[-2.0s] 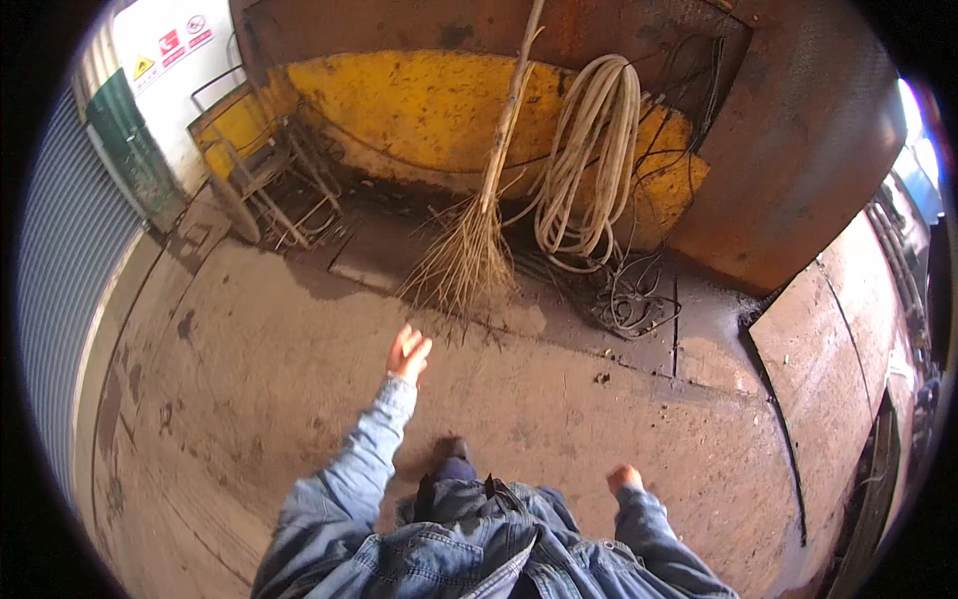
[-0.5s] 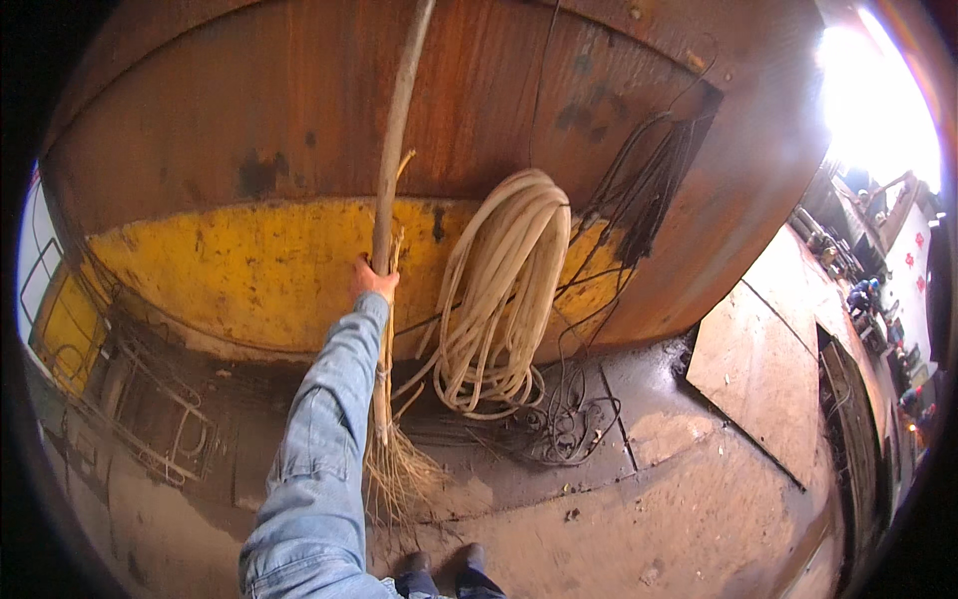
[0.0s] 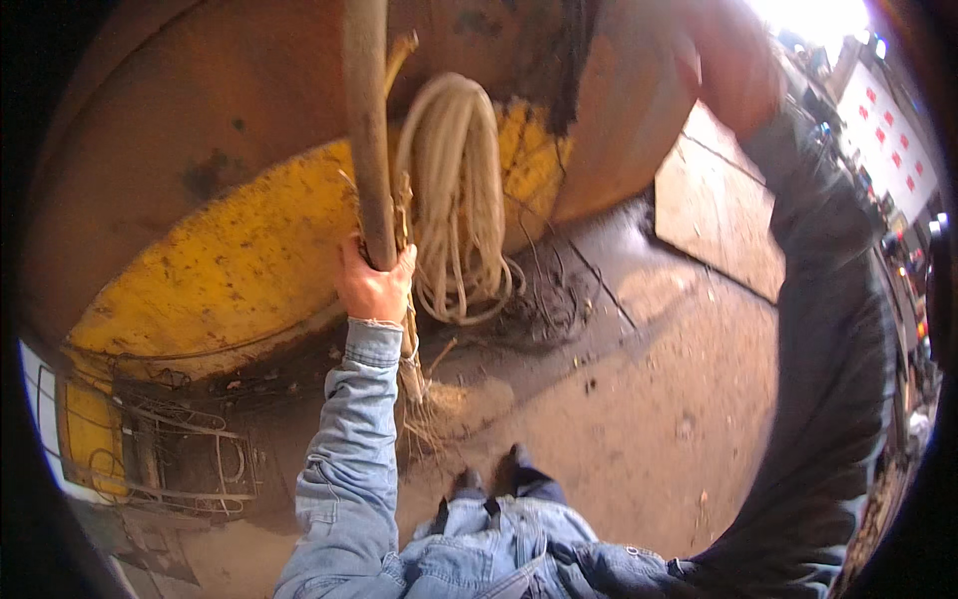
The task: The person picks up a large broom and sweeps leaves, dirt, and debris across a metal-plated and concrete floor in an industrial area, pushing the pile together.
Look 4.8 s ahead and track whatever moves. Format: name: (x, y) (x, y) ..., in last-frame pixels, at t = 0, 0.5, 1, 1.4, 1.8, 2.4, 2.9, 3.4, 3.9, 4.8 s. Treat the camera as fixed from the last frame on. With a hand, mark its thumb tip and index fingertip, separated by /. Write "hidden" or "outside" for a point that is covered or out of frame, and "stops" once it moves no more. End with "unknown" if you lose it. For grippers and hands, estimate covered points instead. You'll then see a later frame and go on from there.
large twig broom with wooden handle: (389, 262) (552, 407) (676, 528) (593, 590) outside outside outside outside outside (730, 528)
left hand: (402, 247)/(368, 239) (618, 447)/(603, 438) (747, 560)/(762, 547) outside/(615, 577) outside outside outside outside outside (712, 573)/(707, 577)
right hand: (688, 231)/(688, 188) (831, 497)/(840, 486) unknown

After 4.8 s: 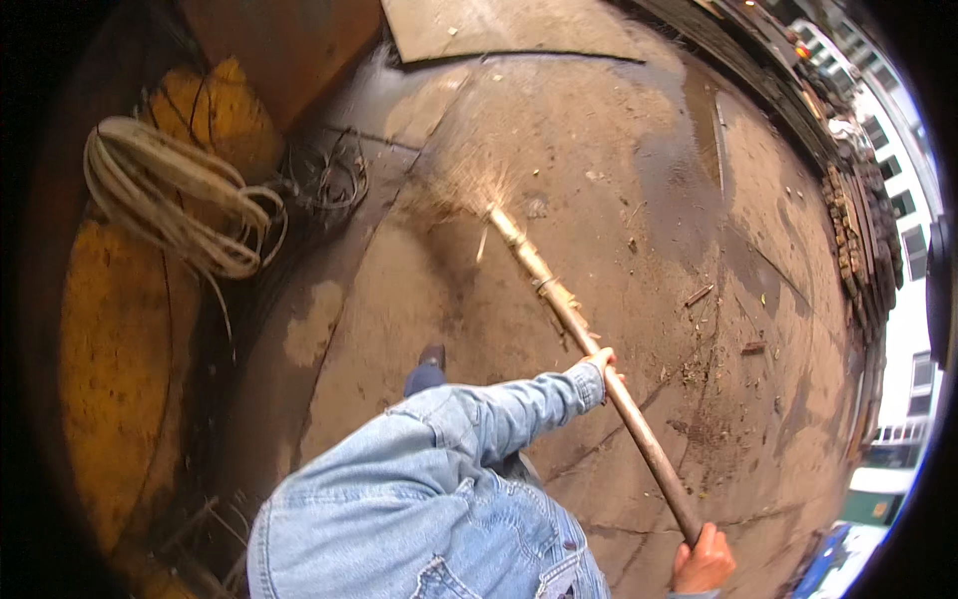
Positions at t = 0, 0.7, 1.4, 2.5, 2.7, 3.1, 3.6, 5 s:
large twig broom with wooden handle: (549, 288) (504, 164) (561, 221) (528, 307) (488, 260) (416, 145) (494, 259) (538, 364)
left hand: (611, 351)/(611, 358) (571, 232)/(571, 241) (633, 315)/(635, 323) (532, 421)/(525, 425) (503, 367)/(497, 373) (438, 200)/(436, 209) (477, 353)/(469, 358) (454, 428)/(446, 423)
right hand: (689, 545)/(706, 533) (659, 426)/(675, 404) (710, 501)/(726, 484) (476, 589)/(499, 586) (470, 549)/(493, 545) (477, 317)/(494, 309) (369, 499)/(388, 510) (263, 466)/(273, 485)

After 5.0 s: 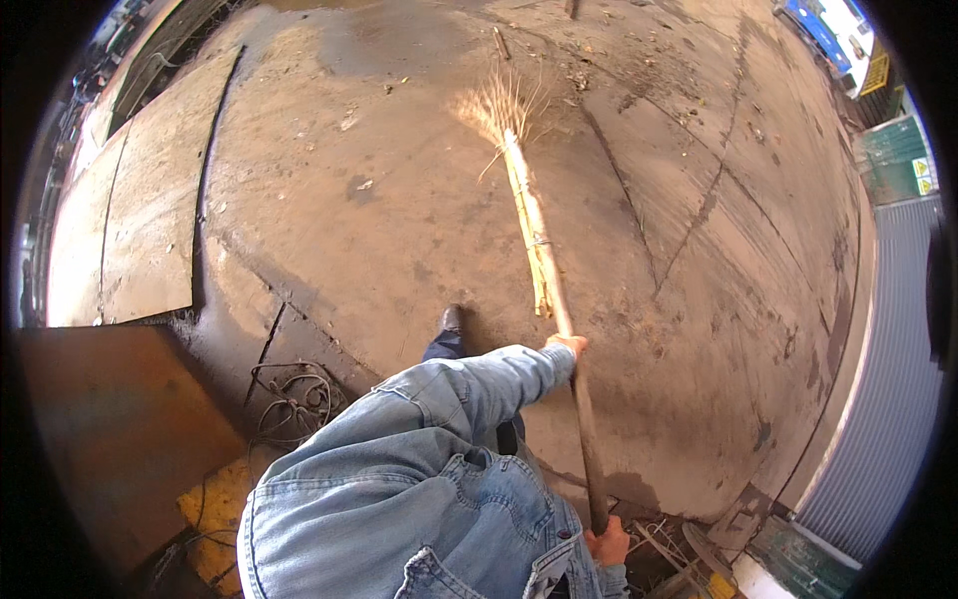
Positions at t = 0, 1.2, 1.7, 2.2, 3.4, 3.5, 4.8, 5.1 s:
large twig broom with wooden handle: (539, 247) (555, 268) (563, 339) (525, 249) (178, 268) (179, 260) (190, 242) (137, 222)
left hand: (584, 346)/(576, 352) (553, 345)/(549, 353) (527, 459)/(512, 457) (510, 333)/(505, 334) (228, 268)/(234, 273) (229, 263)/(234, 268) (246, 240)/(254, 247) (171, 216)/(176, 220)
right hand: (589, 534)/(608, 528) (532, 538)/(552, 539) (449, 587)/(461, 587) (490, 514)/(501, 511) (271, 272)/(279, 259) (258, 264)/(268, 250) (226, 267)/(239, 258) (158, 227)/(166, 217)

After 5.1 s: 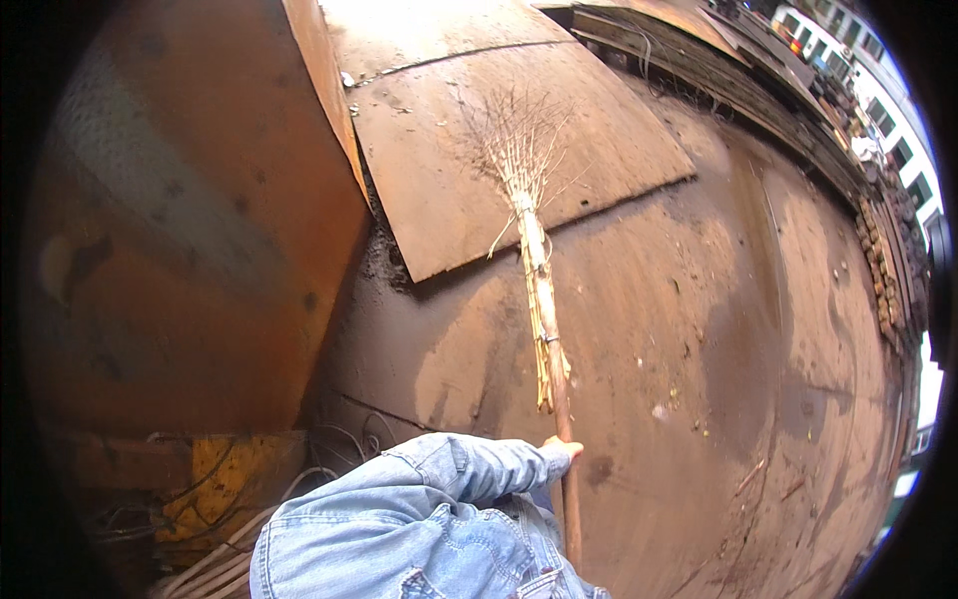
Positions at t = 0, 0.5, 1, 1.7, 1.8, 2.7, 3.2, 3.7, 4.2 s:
large twig broom with wooden handle: (548, 332) (490, 115) (444, 47) (434, 61) (437, 61) (460, 75) (416, 32) (445, 80) (424, 71)
plastic bottle with red cap and label: (347, 79) (347, 79) (347, 79) (347, 79) (347, 79) (383, 53) (401, 85) stops
green leaves and dry debris: hidden (399, 98) (399, 98) (399, 98) (399, 98) (400, 40) (418, 15) (438, 69) (438, 69)
left hand: (577, 449)/(572, 452) (548, 194)/(548, 201) (481, 86)/(480, 91) (458, 77)/(460, 83) (461, 76)/(463, 82) (484, 77)/(484, 85) (441, 57)/(441, 62) (474, 102)/(475, 108) (456, 97)/(455, 104)
right hand: (586, 587)/(597, 581) (610, 335)/(619, 328) (523, 143)/(532, 142) (481, 92)/(492, 92) (484, 93)/(495, 94) (491, 86)/(502, 88) (452, 67)/(459, 67) (486, 101)/(501, 104) (481, 115)/(495, 115)

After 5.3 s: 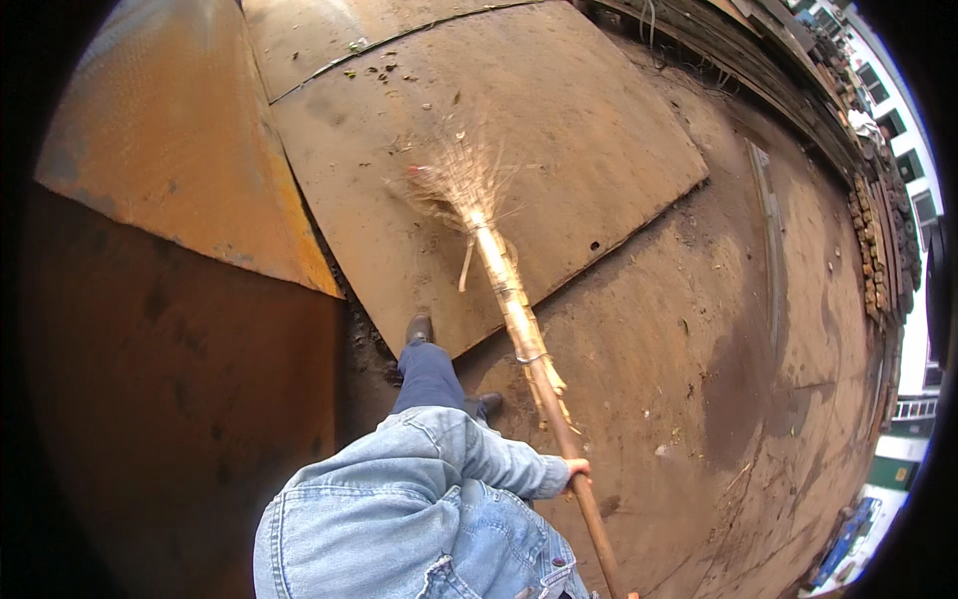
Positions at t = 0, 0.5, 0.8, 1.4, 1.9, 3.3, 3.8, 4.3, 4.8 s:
large twig broom with wooden handle: (528, 347) (443, 206) (335, 103) (391, 123) (457, 158) (454, 91) (412, 12) outside outside
plastic bottle with red cap and label: (431, 180) (630, 148) (615, 112) (736, 336) stops
green leaves and dry debris: (374, 67) (374, 67) (374, 67) (396, 7) (521, 70) (509, 52) (558, 140) stops
left hand: (587, 466)/(588, 473) (510, 324)/(509, 336) (386, 170)/(383, 180) (425, 191)/(420, 198) (473, 262)/(465, 273) (414, 156)/(408, 170) (407, 57)/(401, 68) outside outside
right hand: outside/(628, 598) (563, 493)/(574, 482) (440, 312)/(452, 305) (430, 301)/(451, 305) (447, 449)/(462, 446) (288, 187)/(303, 202) (325, 109)/(341, 117) outside outside

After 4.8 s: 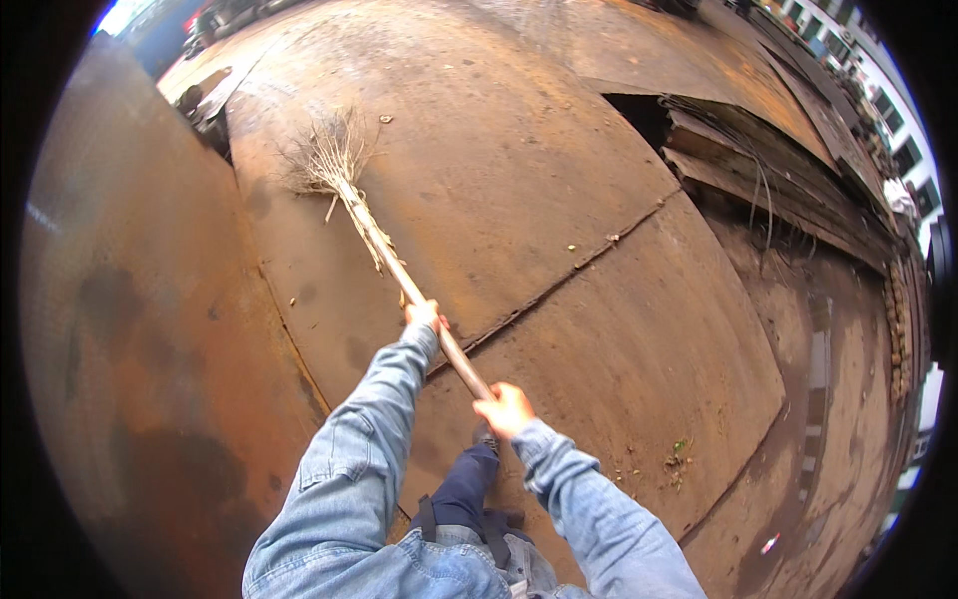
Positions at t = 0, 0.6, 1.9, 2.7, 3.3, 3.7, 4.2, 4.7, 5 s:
large twig broom with wooden handle: (382, 249) (648, 507) (543, 132) (695, 430) (625, 145) (595, 87) (645, 150) (721, 381) (736, 409)
left hand: (440, 305)/(435, 309) outside (565, 195)/(562, 197) (608, 545)/(596, 537) (643, 244)/(636, 255) (601, 135)/(599, 138) (643, 242)/(635, 248) (658, 474)/(641, 478) (662, 505)/(647, 504)
right hand: (481, 408)/(490, 403) outside (606, 269)/(611, 275) outside (647, 362)/(652, 363) (650, 185)/(654, 194) (669, 312)/(671, 322) (544, 561)/(543, 558) (562, 594)/(564, 591)

